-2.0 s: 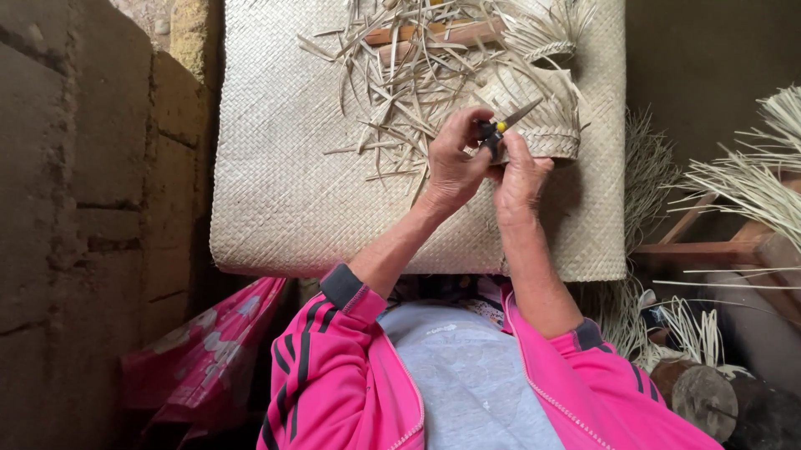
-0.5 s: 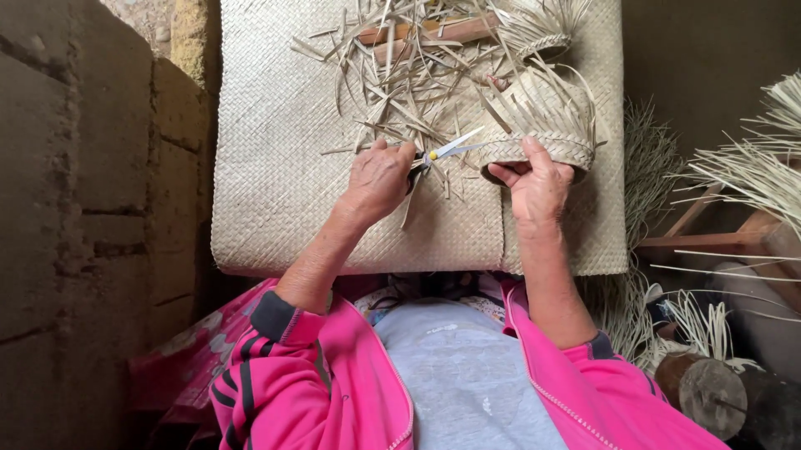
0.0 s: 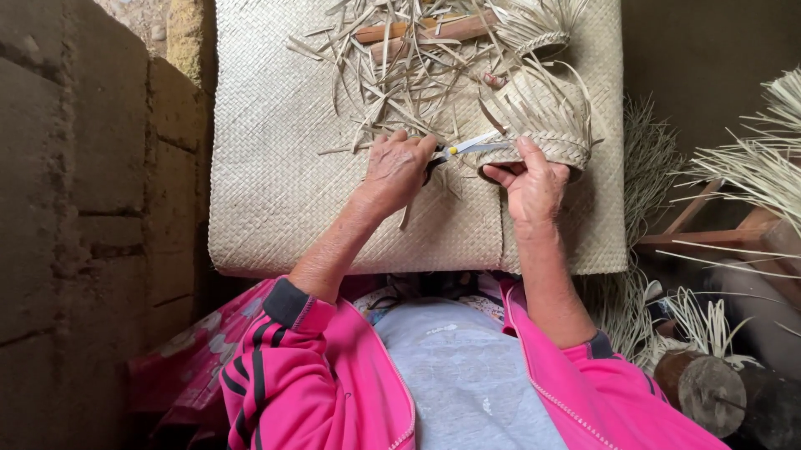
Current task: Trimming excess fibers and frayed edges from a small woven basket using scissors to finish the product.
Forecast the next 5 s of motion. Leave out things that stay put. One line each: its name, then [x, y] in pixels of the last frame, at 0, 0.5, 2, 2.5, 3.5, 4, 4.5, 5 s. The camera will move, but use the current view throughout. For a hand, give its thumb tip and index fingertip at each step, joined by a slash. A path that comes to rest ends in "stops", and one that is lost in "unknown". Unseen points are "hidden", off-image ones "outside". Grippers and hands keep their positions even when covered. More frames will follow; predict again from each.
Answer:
black-handled scissors with yellow pivot: [452, 151] [460, 147] [468, 139] [464, 133] [506, 123] [507, 149] [443, 130] [434, 144]
small woven basket with braided rim: [536, 125] [535, 124] [527, 116] [522, 109] [528, 106] [527, 108] [522, 112] [527, 115]
left hand: [426, 164]/[425, 158] [432, 160]/[436, 156] [437, 164]/[441, 161] [435, 163]/[438, 163] [486, 134]/[489, 104] [478, 144]/[488, 119] [452, 158]/[443, 128] [408, 164]/[408, 157]
right hand: [520, 137]/[516, 146] [521, 144]/[519, 147] [507, 133]/[510, 130] [500, 120]/[502, 121] [490, 125]/[491, 121] [488, 131]/[492, 131] [498, 130]/[500, 131] [507, 141]/[509, 141]

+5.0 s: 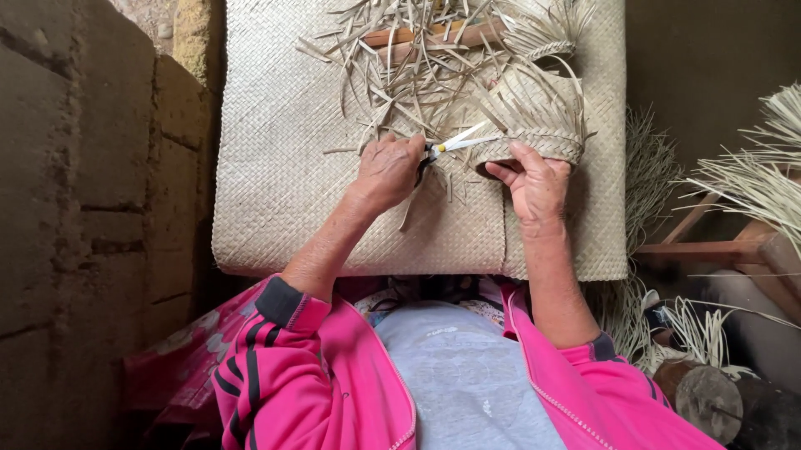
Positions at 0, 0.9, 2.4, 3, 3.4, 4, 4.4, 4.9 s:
black-handled scissors with yellow pivot: [441, 148] [467, 146] [401, 120] [451, 130] [431, 142] [436, 183] [426, 185] [442, 159]
small woven basket with braided rim: [533, 121] [527, 121] [533, 115] [608, 127] [566, 138] [500, 158] [551, 169] [536, 182]
left hand: [414, 167]/[414, 159] [441, 166]/[446, 162] [430, 149]/[423, 135] [466, 166]/[475, 138] [471, 158]/[450, 140] [475, 203]/[444, 164] [465, 200]/[441, 171] [461, 194]/[438, 158]
right hand: [513, 146]/[514, 147] [504, 146]/[509, 143] [543, 128]/[532, 123] [634, 133]/[610, 131] [533, 166]/[558, 154] [453, 208]/[464, 230] [540, 184]/[526, 213] [540, 195]/[523, 217]

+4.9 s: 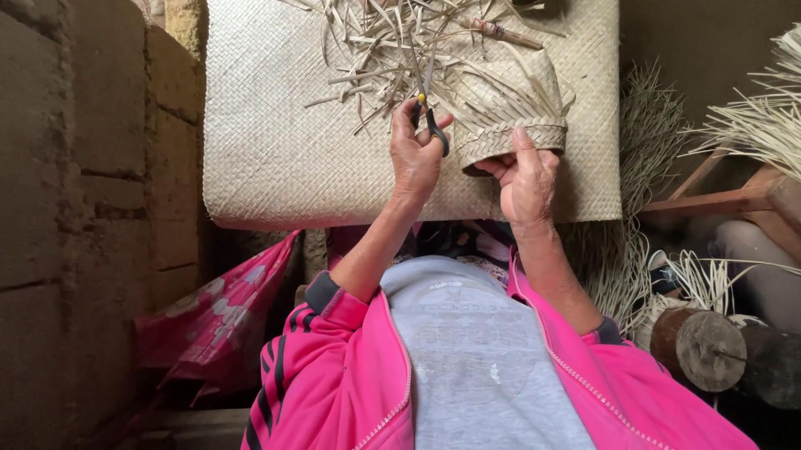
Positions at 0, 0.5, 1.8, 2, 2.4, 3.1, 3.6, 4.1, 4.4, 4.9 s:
black-handled scissors with yellow pivot: [423, 100] [420, 116] [428, 119] [431, 119] [398, 106] [429, 121] [419, 120] [408, 122] [404, 119] [397, 108]
small woven basket with braided rim: [513, 110] [504, 110] [502, 116] [502, 117] [507, 122] [506, 120] [507, 124] stops
left hand: [444, 137]/[419, 99] [456, 130]/[418, 97] [458, 130]/[422, 98] [457, 125]/[423, 98] [430, 105]/[409, 88] [468, 139]/[428, 101] [460, 132]/[421, 102] [449, 133]/[413, 110] [442, 130]/[406, 108] [430, 119]/[399, 98]
right hand: [518, 124]/[502, 148] [492, 136]/[484, 154] [485, 152]/[485, 145] [484, 152]/[492, 135] [492, 153]/[500, 140] [480, 144]/[475, 153] [488, 149]/[480, 149] [500, 161]/[489, 149] stops

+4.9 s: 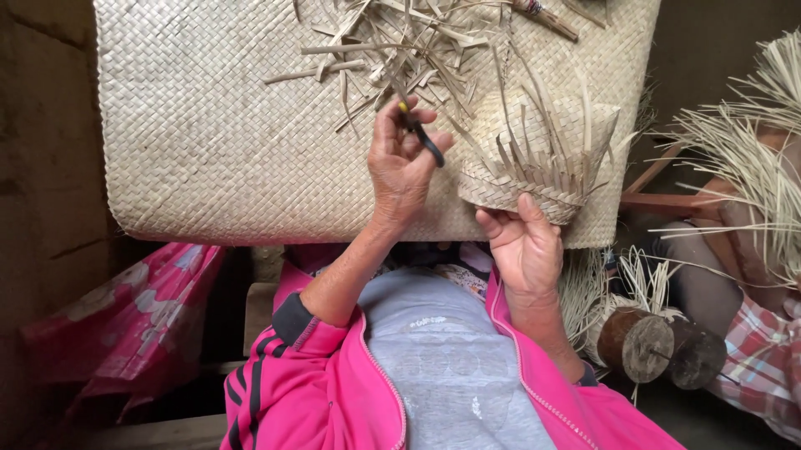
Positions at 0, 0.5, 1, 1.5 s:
black-handled scissors with yellow pivot: [405, 111] [433, 161] [438, 156] [439, 156]
left hand: [450, 134]/[409, 97] [471, 178]/[443, 139] stops
right hand: [529, 192]/[516, 180] [531, 194]/[515, 186] [516, 203]/[511, 194] [517, 205]/[516, 198]

